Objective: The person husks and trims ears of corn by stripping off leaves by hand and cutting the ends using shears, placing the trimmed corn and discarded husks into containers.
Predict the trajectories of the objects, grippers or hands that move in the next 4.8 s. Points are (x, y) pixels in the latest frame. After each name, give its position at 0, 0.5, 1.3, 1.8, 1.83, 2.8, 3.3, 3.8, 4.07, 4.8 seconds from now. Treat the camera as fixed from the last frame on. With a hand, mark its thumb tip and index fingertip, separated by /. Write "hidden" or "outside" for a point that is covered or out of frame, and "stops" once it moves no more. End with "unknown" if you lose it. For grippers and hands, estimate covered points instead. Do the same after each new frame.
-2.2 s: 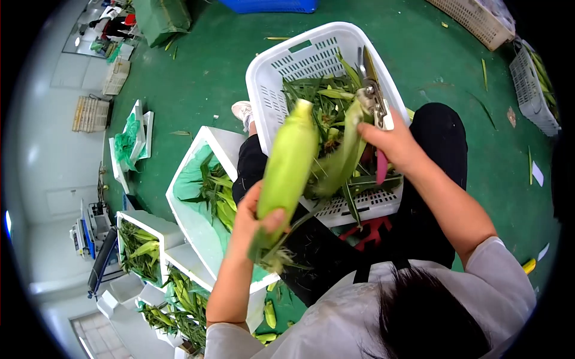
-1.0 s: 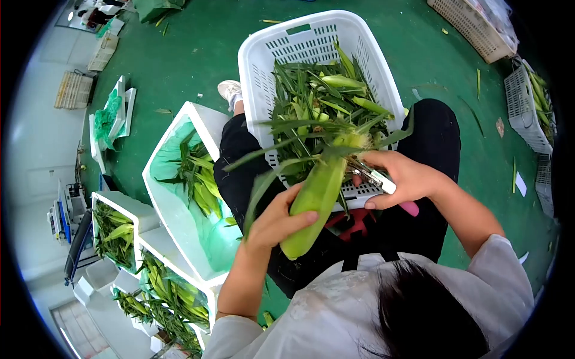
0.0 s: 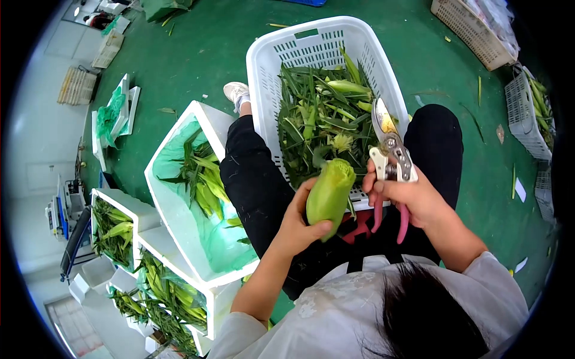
pruning shears with pink handles: (392, 154) (387, 166) (340, 199) (346, 231) (350, 226) (344, 202) (305, 166) (391, 161) (380, 166) (412, 142)
ear of corn in green husk: (329, 197) (318, 203) (302, 217) outside outside hidden hidden hidden hidden hidden
ear of corn in green husk: (235, 222) (235, 222) (235, 222) (235, 222) (235, 222) (195, 211) (246, 189) (294, 182) (328, 180) (296, 168)
left hand: (329, 221)/(325, 181) (330, 235)/(346, 189) (274, 219)/(306, 202) outside/(240, 358) outside (208, 206)/(204, 208) (265, 224)/(228, 186) (290, 213)/(280, 181) (311, 198)/(331, 155) (291, 153)/(295, 142)
right hand: (376, 184)/(371, 169) (356, 195)/(350, 172) (331, 229)/(329, 213) (349, 246)/(337, 227) (354, 245)/(340, 224) (342, 226)/(334, 204) (306, 202)/(298, 146) (381, 182)/(383, 177) (379, 205)/(363, 167) (399, 157)/(412, 130)

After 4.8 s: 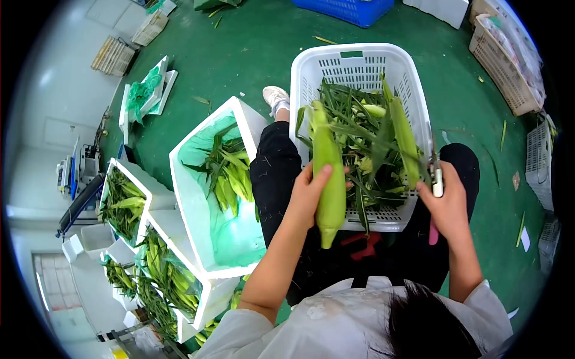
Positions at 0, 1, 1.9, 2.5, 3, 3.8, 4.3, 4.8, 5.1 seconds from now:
pruning shears with pink handles: (435, 175) (397, 203) (383, 237) (424, 196) (400, 212) (408, 196) (358, 264) (358, 213) (342, 249)
ear of corn in green husk: (329, 180) (331, 208) (334, 200) (362, 230) (369, 222) (357, 219) (351, 226) (228, 286) outside
left hand: (326, 165)/(330, 156) (331, 225)/(333, 196) (306, 201)/(344, 193) (353, 249)/(359, 207) (360, 235)/(372, 203) (342, 213)/(347, 221) (336, 210)/(366, 228) (234, 295)/(248, 288) outside
right hand: (421, 186)/(436, 164) (388, 234)/(386, 222) (378, 257)/(363, 241) (398, 224)/(395, 208) (388, 232)/(386, 214) (391, 213)/(386, 199) (358, 275)/(342, 249) (353, 231)/(347, 212) (342, 267)/(336, 252)

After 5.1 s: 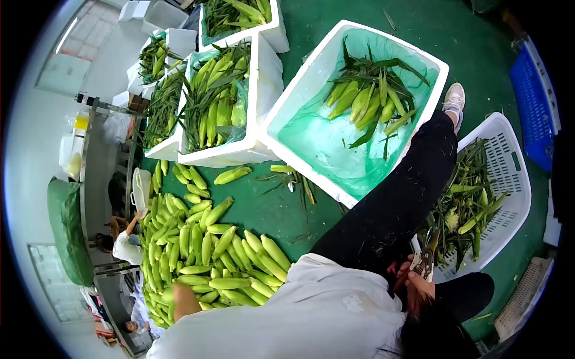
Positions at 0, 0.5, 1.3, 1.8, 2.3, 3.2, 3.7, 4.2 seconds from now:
pruning shears with pink handles: (423, 262) (438, 276) (486, 232) (487, 274) (499, 257) (479, 280) (470, 296) (463, 270)
ear of corn in green husk: (345, 99) (351, 96) (466, 155) (485, 224) (482, 197) (479, 237) (487, 219) (488, 218)
left hand: (178, 269)/(184, 265) (361, 101)/(349, 96) (447, 219)/(447, 189) (501, 214)/(493, 222) (487, 212)/(487, 190) (464, 255)/(483, 228) (500, 224)/(495, 218) (499, 218)/(496, 205)
right hand: (413, 275)/(412, 257) (431, 282)/(425, 271) (470, 235)/(478, 219) (478, 278)/(485, 264) (491, 261)/(499, 246) (470, 286)/(474, 272) (466, 299)/(465, 282) (457, 267)/(457, 260)

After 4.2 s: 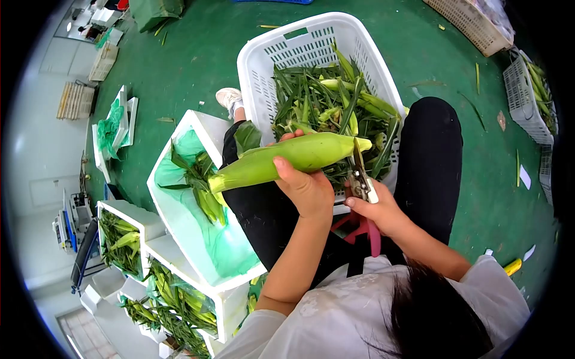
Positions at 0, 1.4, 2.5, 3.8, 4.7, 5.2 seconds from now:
pruning shears with pink handles: (363, 184) (347, 122) (374, 172) (284, 286) (367, 206) (333, 205)
ear of corn in green husk: (287, 158) (262, 219) (311, 191) (229, 238) hidden hidden
ear of corn in green husk: hidden (209, 204) (209, 204) (209, 204) (205, 194) (192, 221)
left hand: (272, 160)/(278, 138) (237, 217)/(262, 188) (321, 201)/(308, 176) (237, 264)/(255, 244) (222, 193)/(217, 199) (209, 230)/(231, 217)
right hand: (346, 203)/(347, 189) (325, 147)/(333, 133) (353, 196)/(345, 182) (293, 296)/(267, 274) (359, 227)/(358, 211) (328, 228)/(323, 208)

